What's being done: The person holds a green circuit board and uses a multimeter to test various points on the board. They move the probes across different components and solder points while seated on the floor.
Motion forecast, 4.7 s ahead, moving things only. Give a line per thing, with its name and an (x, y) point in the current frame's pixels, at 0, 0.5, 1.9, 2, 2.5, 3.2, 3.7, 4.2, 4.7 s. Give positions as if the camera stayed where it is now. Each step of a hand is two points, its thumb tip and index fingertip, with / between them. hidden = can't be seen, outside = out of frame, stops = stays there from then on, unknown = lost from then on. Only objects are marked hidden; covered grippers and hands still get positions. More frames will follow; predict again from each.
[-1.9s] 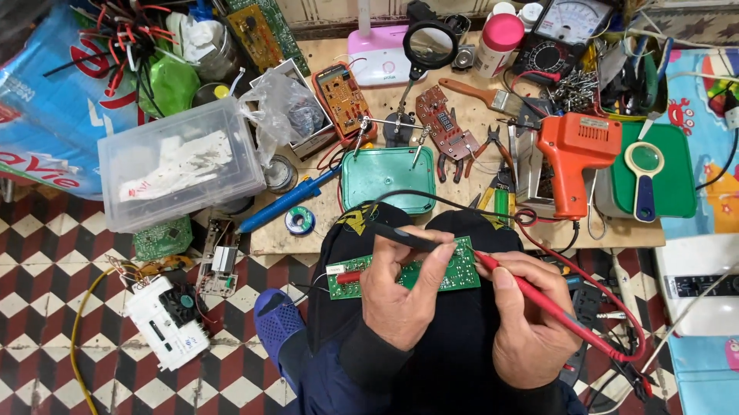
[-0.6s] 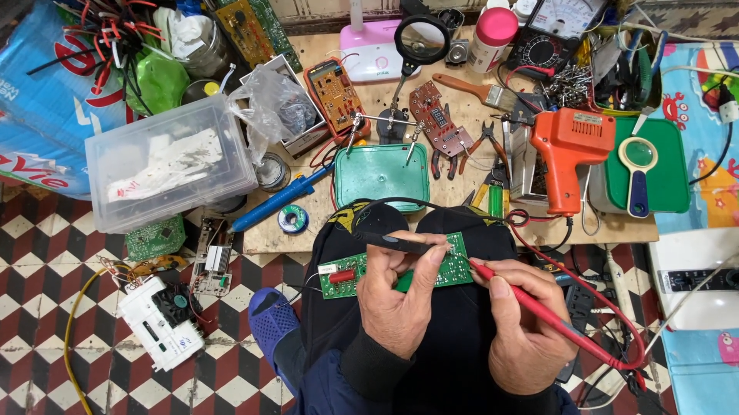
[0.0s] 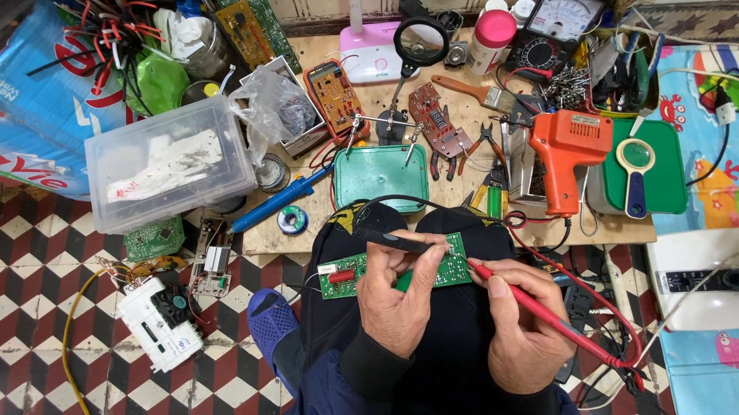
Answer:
black multimeter probe: (398, 242) (397, 242) (389, 223) (387, 222) (384, 214) (401, 225) (395, 237) stops
left hand: (438, 251)/(428, 239) (437, 250)/(425, 241) (422, 240)/(407, 229) (421, 238)/(407, 228) (418, 232)/(405, 223) (432, 241)/(416, 230) stops

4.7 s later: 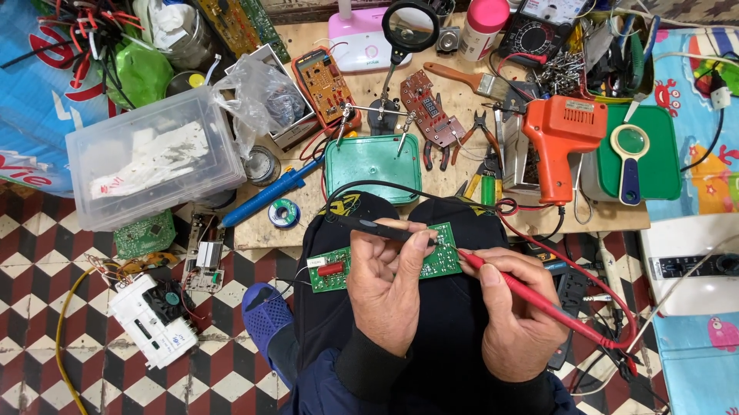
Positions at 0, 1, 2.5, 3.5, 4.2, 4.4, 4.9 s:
red multimeter probe: (531, 295) (532, 294) (534, 288) (541, 327) (574, 324) (567, 323) (560, 319)
right hand: (485, 264)/(486, 263) (489, 265)/(488, 266) (490, 259)/(484, 258) (510, 283)/(511, 281) (531, 283)/(526, 276) (526, 283)/(522, 278) (516, 283)/(512, 277)

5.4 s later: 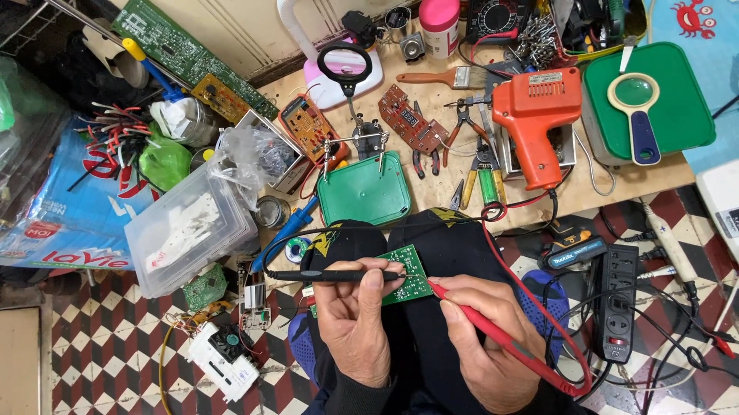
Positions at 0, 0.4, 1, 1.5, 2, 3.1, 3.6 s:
black multimeter probe: (334, 276) (333, 275) (338, 273) (339, 287) (338, 285) (341, 286) (340, 294)
red multimeter probe: (497, 332) (489, 339) (499, 339) (502, 348) (499, 348) (505, 350) (505, 351)
left hand: (372, 273)/(364, 269) (374, 273)/(363, 268) (375, 271)/(365, 267) (377, 284)/(369, 280) (375, 283)/(367, 279) (379, 281)/(370, 279) (382, 291)/(373, 288)
right hand: (446, 301)/(446, 294) (443, 305)/(442, 295) (454, 302)/(450, 293) (455, 312)/(453, 305) (450, 312)/(448, 306) (457, 314)/(455, 308) (455, 316)/(452, 313)

